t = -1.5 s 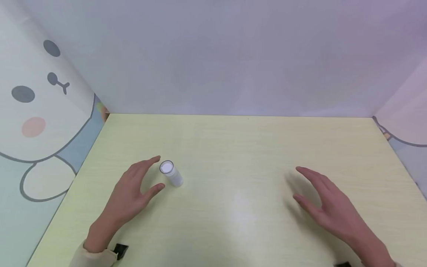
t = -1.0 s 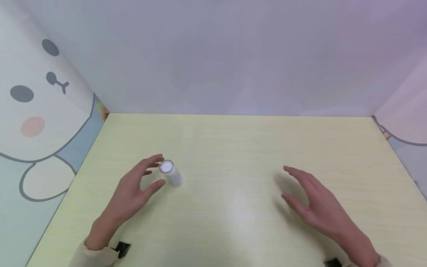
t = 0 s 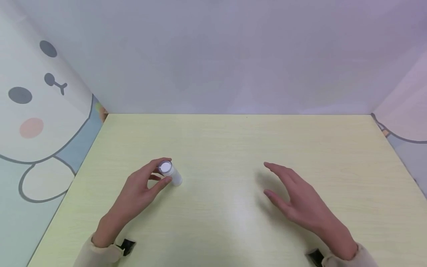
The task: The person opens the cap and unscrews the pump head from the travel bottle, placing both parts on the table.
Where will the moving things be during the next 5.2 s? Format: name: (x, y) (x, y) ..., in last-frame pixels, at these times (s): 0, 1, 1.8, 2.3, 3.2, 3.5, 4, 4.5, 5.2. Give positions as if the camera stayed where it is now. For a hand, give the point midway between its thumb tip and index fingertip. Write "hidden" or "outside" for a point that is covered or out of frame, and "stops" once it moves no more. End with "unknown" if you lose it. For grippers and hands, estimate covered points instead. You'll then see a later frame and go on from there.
clear travel bottle body: (175, 178) (184, 180) (204, 185) (222, 191) (240, 192) (245, 190) (248, 188) (246, 190) (244, 191)
clear plastic cap: (166, 168) (171, 170) (191, 178) (202, 187) (214, 189) (216, 185) (218, 181) (220, 182) (220, 184)
white pump head: (167, 170) (173, 171) (194, 179) (207, 188) (220, 190) (222, 186) (225, 183) (226, 184) (226, 188)
left hand: (168, 172) (174, 175) (195, 183) (209, 191) (222, 194) (224, 189) (226, 187) (229, 190) (232, 190)
right hand: (268, 181) (252, 180) (239, 185) (233, 193) (233, 196) (237, 193) (242, 192) (241, 194) (241, 196)

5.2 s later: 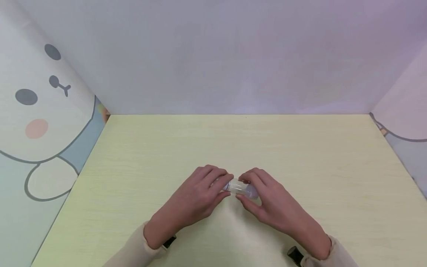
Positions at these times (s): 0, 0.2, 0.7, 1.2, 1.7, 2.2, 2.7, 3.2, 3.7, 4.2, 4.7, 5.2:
clear plastic cap: (220, 182) (220, 182) (221, 183) (216, 173) (215, 174) (214, 174) (211, 172) (215, 174) (216, 174) (209, 168) (196, 155) (190, 151)
white pump head: (225, 186) (225, 185) (224, 184) (223, 176) (221, 177) (221, 178) (222, 181) (224, 183) (228, 185) stops
left hand: (231, 188) (231, 188) (230, 188) (227, 177) (223, 176) (221, 176) (218, 175) (224, 179) (226, 180) (216, 171) (201, 157) (195, 153)

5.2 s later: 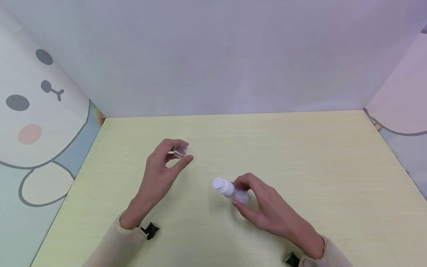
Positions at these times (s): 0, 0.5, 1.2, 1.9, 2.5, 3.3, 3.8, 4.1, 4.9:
left hand: (189, 154) (189, 157) (184, 160) (181, 163) (182, 160) (181, 158) (184, 163) (189, 168) (215, 186)

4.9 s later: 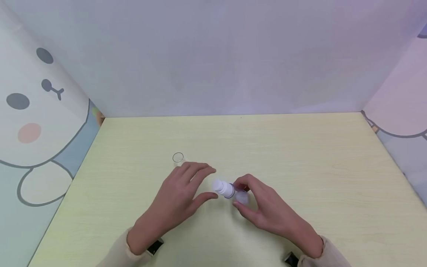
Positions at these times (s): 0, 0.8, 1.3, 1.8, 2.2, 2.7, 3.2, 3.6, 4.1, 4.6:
left hand: (215, 186) (228, 197) (230, 197) (232, 197) (229, 194) (229, 194) (228, 197) (228, 199) (229, 201) (223, 201)

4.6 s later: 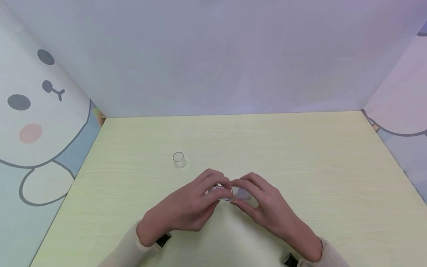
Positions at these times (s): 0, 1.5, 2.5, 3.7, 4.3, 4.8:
left hand: (223, 200) (225, 202) (227, 197) (226, 201) (230, 206) (227, 202)

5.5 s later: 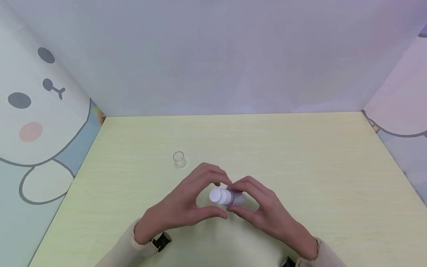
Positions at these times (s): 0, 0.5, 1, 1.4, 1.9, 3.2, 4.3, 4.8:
clear travel bottle body: (238, 199) (238, 200) (236, 202) (237, 200) (237, 200) (236, 198) (246, 200) (248, 196)
white pump head: (221, 196) (220, 198) (216, 203) (218, 199) (219, 202) (210, 174) (221, 165) (220, 165)
left hand: (229, 205) (229, 205) (227, 215) (227, 211) (227, 209) (214, 174) (221, 169) (221, 170)
right hand: (228, 203) (227, 205) (224, 208) (227, 205) (226, 206) (230, 204) (241, 206) unknown

